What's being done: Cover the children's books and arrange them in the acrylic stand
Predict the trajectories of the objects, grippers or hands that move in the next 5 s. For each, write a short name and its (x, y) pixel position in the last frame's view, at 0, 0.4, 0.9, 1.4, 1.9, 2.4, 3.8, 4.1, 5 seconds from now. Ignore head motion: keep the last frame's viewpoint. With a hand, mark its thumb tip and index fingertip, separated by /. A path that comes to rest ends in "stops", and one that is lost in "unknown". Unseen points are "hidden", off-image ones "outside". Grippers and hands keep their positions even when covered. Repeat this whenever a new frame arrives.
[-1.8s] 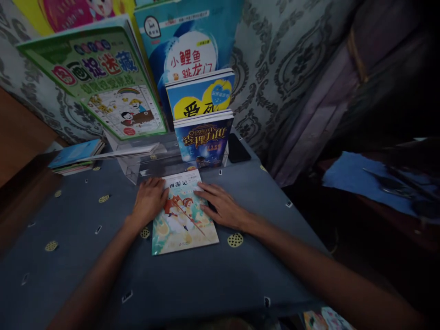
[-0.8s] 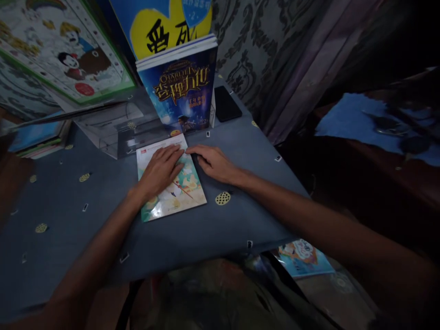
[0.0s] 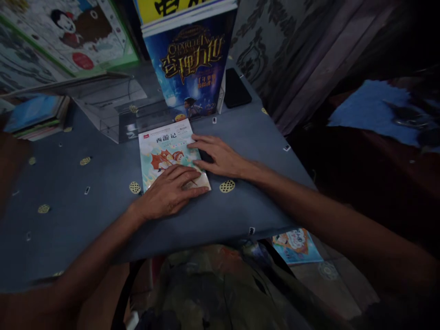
thin white booklet: (69, 84) (69, 84) (69, 84) (69, 84) (63, 83) (50, 32) hidden (72, 84) (72, 84)
left hand: (191, 192)/(207, 190) (161, 188)/(176, 175) (149, 165)/(153, 154) (145, 148)/(148, 137) (58, 99)/(4, 75) (40, 53)/(42, 52) unknown
right hand: (194, 162)/(186, 148) (201, 198)/(188, 162) (189, 169)/(184, 146) (181, 144)/(178, 131) (182, 142)/(178, 130) (182, 143)/(178, 130) (181, 144)/(178, 131) (186, 140)/(182, 130) (184, 135)/(187, 125)

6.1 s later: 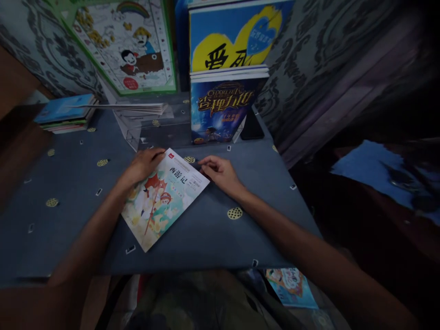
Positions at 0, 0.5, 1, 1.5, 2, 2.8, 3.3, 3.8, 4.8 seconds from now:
Journey to the West (西游记) picture book: (164, 197) (161, 191) (161, 191) (161, 191) (161, 198) (168, 188) (168, 188) (167, 191) (168, 199)
left hand: (165, 156)/(167, 156) (197, 192)/(194, 183) (196, 188)/(193, 183) (198, 190)/(195, 181) (153, 192)/(152, 179) (185, 225)/(189, 210) (185, 226)/(190, 211) (147, 179)/(142, 166) (125, 159)/(132, 154)
right hand: (200, 166)/(198, 165) (208, 161)/(202, 159) (211, 158)/(205, 159) (206, 168)/(199, 168) (200, 171)/(195, 174) (192, 173)/(186, 165) (184, 191)/(183, 173) (181, 209)/(176, 187) (194, 192)/(182, 183)

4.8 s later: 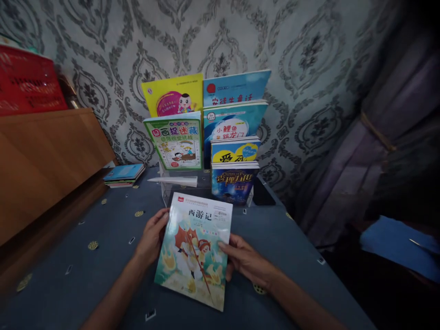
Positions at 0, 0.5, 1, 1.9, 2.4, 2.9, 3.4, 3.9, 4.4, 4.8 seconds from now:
Journey to the West (西游记) picture book: (196, 249) (240, 218) (248, 183) (224, 119) (243, 116) (180, 150) (167, 158) (178, 164) stops
thin white booklet: (174, 181) (177, 170) (177, 166) (176, 169) (176, 166) (173, 177) (176, 179) hidden hidden hidden
left hand: (170, 211)/(171, 208) (167, 174)/(165, 173) (167, 162)/(167, 157) (164, 168)/(166, 165) (166, 164)/(167, 161) (163, 161)/(166, 159) (159, 168)/(163, 161) (160, 165)/(164, 156) (158, 149)/(164, 151) (158, 146)/(164, 151)
right hand: (218, 244)/(206, 237) (259, 231)/(250, 227) (259, 205)/(258, 212) (232, 145)/(230, 136) (249, 144)/(249, 132) (192, 162)/(190, 150) (182, 160)/(179, 153) (190, 160)/(186, 159) (200, 156)/(198, 155) (200, 156)/(199, 154)

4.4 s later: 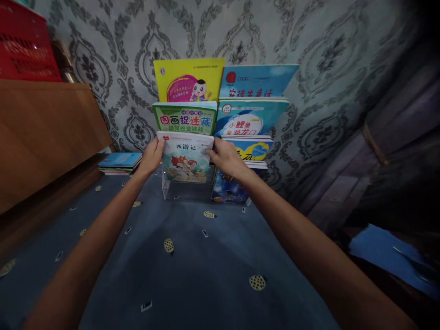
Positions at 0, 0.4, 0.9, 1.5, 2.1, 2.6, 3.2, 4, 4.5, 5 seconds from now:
left hand: (164, 138)/(168, 142) (164, 135)/(168, 141) (165, 140)/(174, 145) (164, 141)/(172, 145) (165, 142)/(172, 143) (164, 142)/(172, 144) (163, 141)/(169, 139) (161, 146)/(164, 141) (163, 149)/(165, 147) (142, 176)/(141, 176)
right hand: (207, 151)/(206, 149) (208, 150)/(206, 149) (203, 151)/(202, 148) (199, 148)/(198, 143) (200, 134)/(203, 142) (199, 133)/(203, 141) (204, 137)/(203, 141) (206, 142)/(205, 144) (215, 147)/(213, 143) (180, 235)/(174, 229)

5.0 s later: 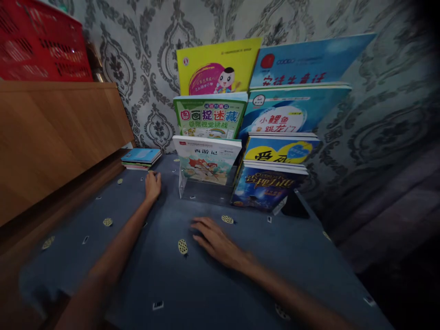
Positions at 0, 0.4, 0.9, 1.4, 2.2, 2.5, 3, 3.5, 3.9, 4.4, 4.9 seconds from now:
Journey to the West (西游记) picture book: (206, 160) (206, 160) (206, 160) (206, 160) (204, 159) (205, 160) (203, 161) (202, 160) (203, 161) (208, 129) (211, 100)
left hand: (159, 173)/(158, 173) (157, 161)/(151, 156) (157, 163)/(153, 161) (161, 161)/(161, 158) (194, 157)/(188, 150) (190, 157)/(184, 149) (184, 154)/(179, 152) (188, 156)/(180, 146) (192, 157)/(187, 151) (190, 127)/(185, 118) (192, 101)/(185, 90)
right hand: (195, 238)/(188, 230) (195, 241)/(188, 234) (195, 242)/(188, 233) (193, 244)/(188, 235) (228, 158)/(229, 140) (236, 158)/(231, 145) (227, 163)/(220, 155) (228, 161)/(226, 153) (227, 160)/(222, 158) (230, 125)/(232, 119) (240, 93)/(241, 81)

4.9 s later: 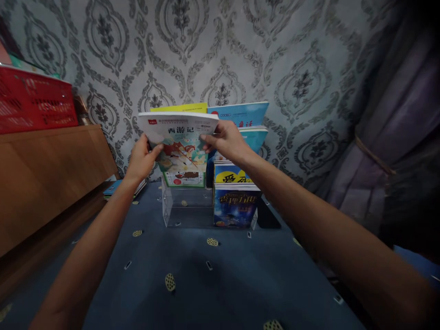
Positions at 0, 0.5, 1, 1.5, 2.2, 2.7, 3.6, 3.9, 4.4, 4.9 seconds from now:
Journey to the West (西游记) picture book: (180, 142) (181, 147) (182, 152) (182, 154) (183, 162) (182, 164) (183, 164) (182, 163) (181, 164) (185, 163)
left hand: (165, 145)/(159, 136) (165, 149)/(161, 140) (167, 156)/(163, 147) (168, 155)/(166, 147) (167, 161)/(163, 160) (165, 162)/(161, 156) (163, 164)/(164, 166) (163, 164)/(164, 165) (162, 164)/(162, 166) (177, 152)/(176, 137)
right hand: (199, 138)/(197, 132) (197, 143)/(196, 132) (197, 150)/(196, 144) (198, 148)/(196, 141) (203, 143)/(195, 139) (204, 157)/(198, 140) (191, 177)/(203, 161) (192, 177)/(201, 161) (191, 181)/(201, 162) (231, 162)/(230, 141)

